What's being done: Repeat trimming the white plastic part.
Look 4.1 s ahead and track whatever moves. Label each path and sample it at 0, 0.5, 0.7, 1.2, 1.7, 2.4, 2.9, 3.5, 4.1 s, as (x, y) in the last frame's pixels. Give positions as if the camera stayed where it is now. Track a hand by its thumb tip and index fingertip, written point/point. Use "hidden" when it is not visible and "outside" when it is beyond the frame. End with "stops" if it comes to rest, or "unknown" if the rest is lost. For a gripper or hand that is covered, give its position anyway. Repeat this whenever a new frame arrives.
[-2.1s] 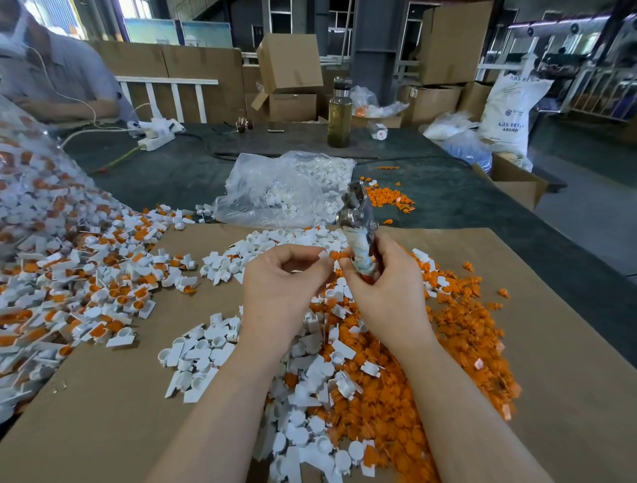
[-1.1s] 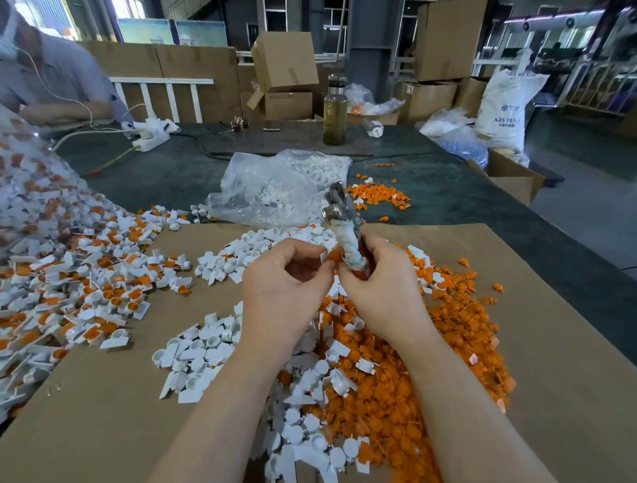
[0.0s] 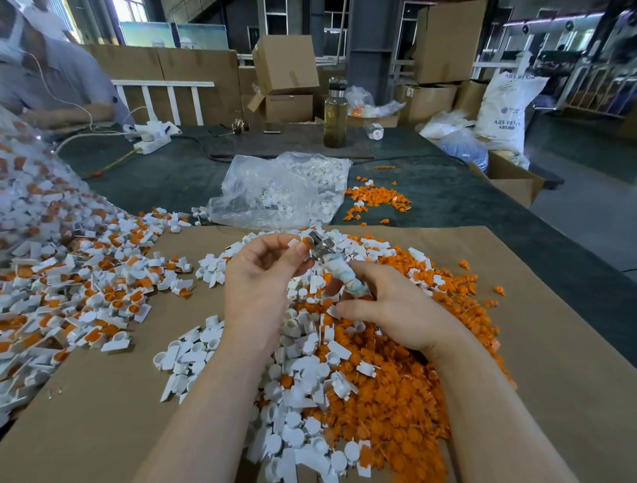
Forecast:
metal pliers with taped red handles: (337, 266) (331, 265) (330, 266) (361, 259) (366, 269) (359, 269) (364, 245) (364, 231) (362, 234)
white plastic part: (296, 243) (291, 243) (291, 243) (157, 266) hidden hidden hidden hidden hidden
white plastic part: hidden hidden hidden hidden hidden (291, 304) (291, 269) (321, 262) (325, 254)
left hand: (302, 245)/(300, 242) (300, 247)/(297, 243) (297, 247)/(297, 245) (172, 270)/(175, 260) (223, 241)/(227, 242) (297, 296)/(286, 304) (289, 263)/(292, 272) (326, 264)/(320, 263) (333, 259)/(329, 257)
right hand: (331, 304)/(329, 291) (337, 302)/(332, 296) (334, 301)/(330, 296) (363, 277)/(371, 281) (375, 292)/(382, 291) (357, 286)/(372, 283) (355, 266)/(364, 271) (340, 256)/(346, 253) (337, 252)/(345, 248)

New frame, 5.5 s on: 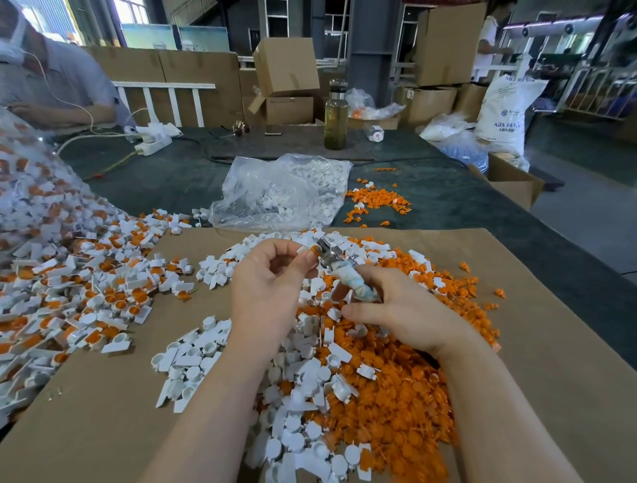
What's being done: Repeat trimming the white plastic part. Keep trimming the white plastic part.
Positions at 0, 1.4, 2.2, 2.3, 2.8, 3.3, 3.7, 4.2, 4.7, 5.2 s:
metal pliers with taped red handles: (344, 271) (364, 259) (346, 284) (346, 285) (342, 287) (362, 257) (373, 244) (381, 235) (375, 231) (359, 237)
white plastic part: (303, 250) hidden (177, 298) stops
small orange plastic insert: (314, 250) hidden (170, 303) stops
white plastic part: hidden hidden hidden hidden (309, 291) (303, 270) (298, 266) (312, 264) (308, 264) (321, 259)
small orange plastic insert: hidden hidden hidden hidden hidden hidden (356, 275) (351, 264) (342, 260) (334, 259)
left hand: (312, 249)/(308, 252) (147, 276)/(145, 262) (307, 290)/(321, 262) (314, 289)/(320, 264) (313, 290)/(310, 286) (307, 271)/(307, 252) (290, 271)/(298, 254) (320, 268)/(309, 266) (319, 262)/(316, 259) (323, 263)/(320, 263)
right hand: (336, 306)/(332, 290) (361, 279)/(375, 287) (347, 303)/(359, 294) (348, 303)/(358, 294) (344, 307)/(354, 300) (341, 289)/(357, 273) (350, 278)/(358, 265) (354, 263)/(358, 262) (347, 260)/(351, 256) (337, 260)/(350, 249)

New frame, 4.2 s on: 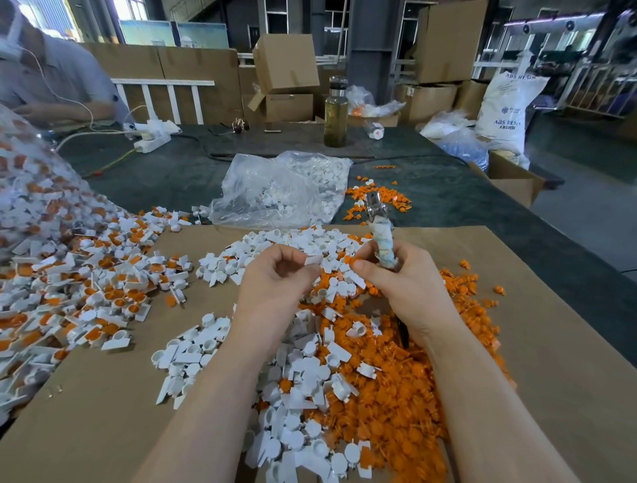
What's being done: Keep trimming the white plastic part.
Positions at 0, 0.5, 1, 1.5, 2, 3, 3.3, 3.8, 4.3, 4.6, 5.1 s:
metal pliers with taped red handles: (381, 232) (375, 228) (358, 234) (354, 234) (344, 240) (353, 237) (350, 239) (341, 260) (334, 265) (333, 266) (346, 259)
white plastic part: (312, 261) (307, 261) (320, 256) (326, 261) (323, 259) (316, 255) (320, 257) (297, 242) (293, 240) (294, 241) (150, 258)
small orange plastic insert: (350, 261) (342, 257) (334, 256) (337, 257) (333, 260) (328, 256) (331, 257) (310, 243) (305, 240) (305, 241) hidden
left hand: (320, 265)/(308, 263) (318, 259)/(315, 256) (323, 260)/(320, 260) (333, 262)/(332, 260) (330, 259)/(327, 259) (323, 255)/(318, 258) (324, 257)/(322, 260) (304, 244)/(304, 246) (301, 243)/(302, 246) (302, 244)/(303, 246) (152, 265)/(158, 250)
right hand: (353, 260)/(357, 259) (347, 257)/(351, 253) (336, 257)/(349, 246) (334, 261)/(349, 249) (336, 269)/(340, 252) (332, 260)/(337, 255) (331, 258)/(338, 252) (326, 291)/(331, 279) (326, 293)/(323, 287) (332, 292)/(327, 285) (339, 283)/(354, 284)

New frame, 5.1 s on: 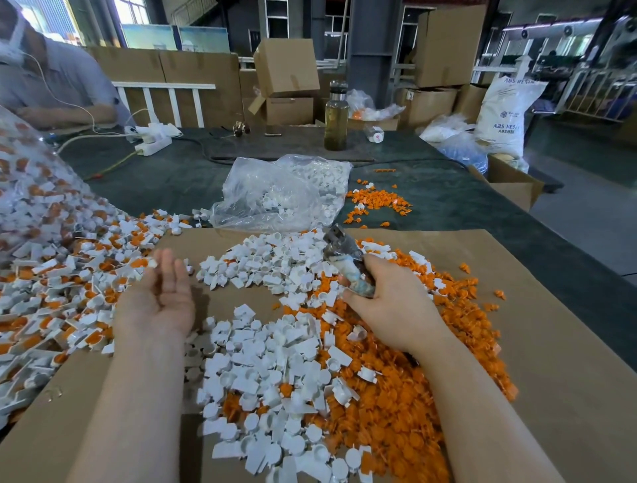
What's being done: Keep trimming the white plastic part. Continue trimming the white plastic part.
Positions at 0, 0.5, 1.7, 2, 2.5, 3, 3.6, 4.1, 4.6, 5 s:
metal pliers with taped red handles: (347, 263) (349, 270) (354, 257) (360, 250) (368, 237) (373, 234) (364, 238) (355, 239) (353, 239) (361, 248)
white plastic part: (151, 262) (158, 308) stops
white plastic part: hidden hidden hidden (310, 300) (310, 253) (325, 259) (330, 253) (327, 254) (326, 254) (304, 250)
small orange plastic insert: hidden hidden hidden hidden (340, 259) (343, 253) (340, 251) (337, 253) (335, 254) (316, 249)
left hand: (153, 269)/(159, 254) (238, 252)/(236, 246) (291, 302)/(316, 300) (314, 284)/(312, 279) (312, 249)/(311, 261) (331, 266)/(327, 263) (334, 261)/(334, 256) (334, 255)/(330, 254) (331, 254)/(329, 255) (312, 250)/(310, 251)
right hand: (340, 287)/(355, 288) (354, 290)/(360, 290) (350, 275)/(357, 274) (350, 268)/(356, 266) (344, 255)/(348, 259) (345, 250)/(350, 251) (338, 249)/(351, 258) (337, 254)/(345, 254) (336, 258)/(342, 251) (345, 276)/(344, 269)

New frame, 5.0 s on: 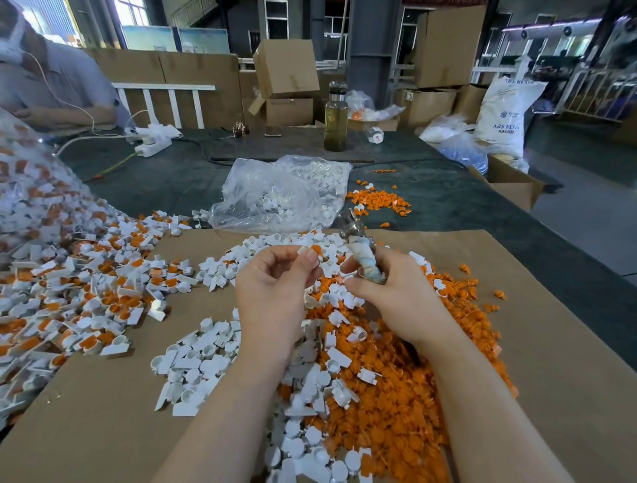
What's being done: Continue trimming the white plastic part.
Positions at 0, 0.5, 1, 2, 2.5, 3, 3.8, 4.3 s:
metal pliers with taped red handles: (360, 249) (344, 271) (338, 271) (345, 270) (321, 275) (323, 257) (357, 269) (363, 256)
left hand: (311, 251)/(309, 252) (311, 251)/(313, 251) (304, 250)/(308, 252) (158, 255)/(164, 252) (340, 295)/(333, 270) (335, 267)/(323, 260) (314, 308)/(314, 283) (318, 303)/(318, 299)
right hand: (345, 277)/(344, 270) (331, 304)/(334, 296) (336, 301)/(331, 295) (341, 292)/(353, 291) (325, 310)/(332, 275) (345, 282)/(348, 273) (381, 294)/(384, 290) (362, 277)/(374, 280)

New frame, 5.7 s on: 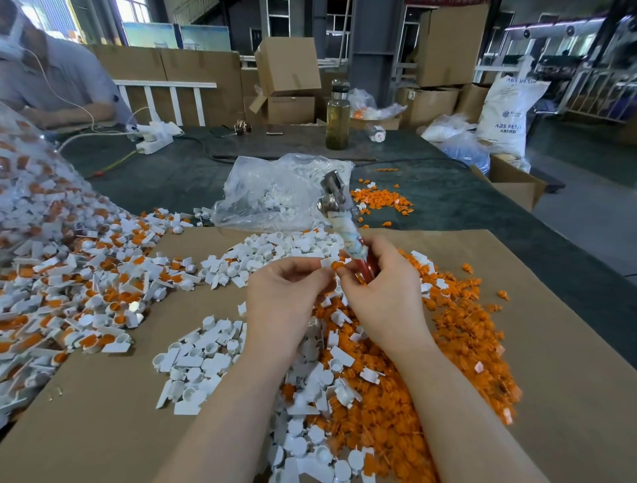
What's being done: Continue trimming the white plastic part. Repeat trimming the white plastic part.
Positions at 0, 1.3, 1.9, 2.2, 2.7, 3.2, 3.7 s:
metal pliers with taped red handles: (344, 223) (331, 229) (350, 232) (343, 222) (344, 222) (340, 257) (331, 268)
white plastic part: (326, 265) (326, 265) (303, 253) (322, 257) (324, 257) (286, 247) (284, 244)
small orange plastic insert: (337, 266) (335, 266) (315, 253) (331, 257) (333, 257) (298, 246) (295, 244)
left hand: (330, 270)/(325, 265) (331, 260)/(327, 265) (309, 252)/(311, 255) (325, 253)/(321, 259) (327, 255)/(324, 257) (290, 245)/(294, 248) (288, 244)/(293, 246)
right hand: (337, 266)/(343, 246) (340, 266)/(345, 241) (345, 277)/(346, 275) (333, 255)/(336, 250) (334, 255)/(349, 269) (335, 294)/(344, 288) (335, 308)/(336, 295)

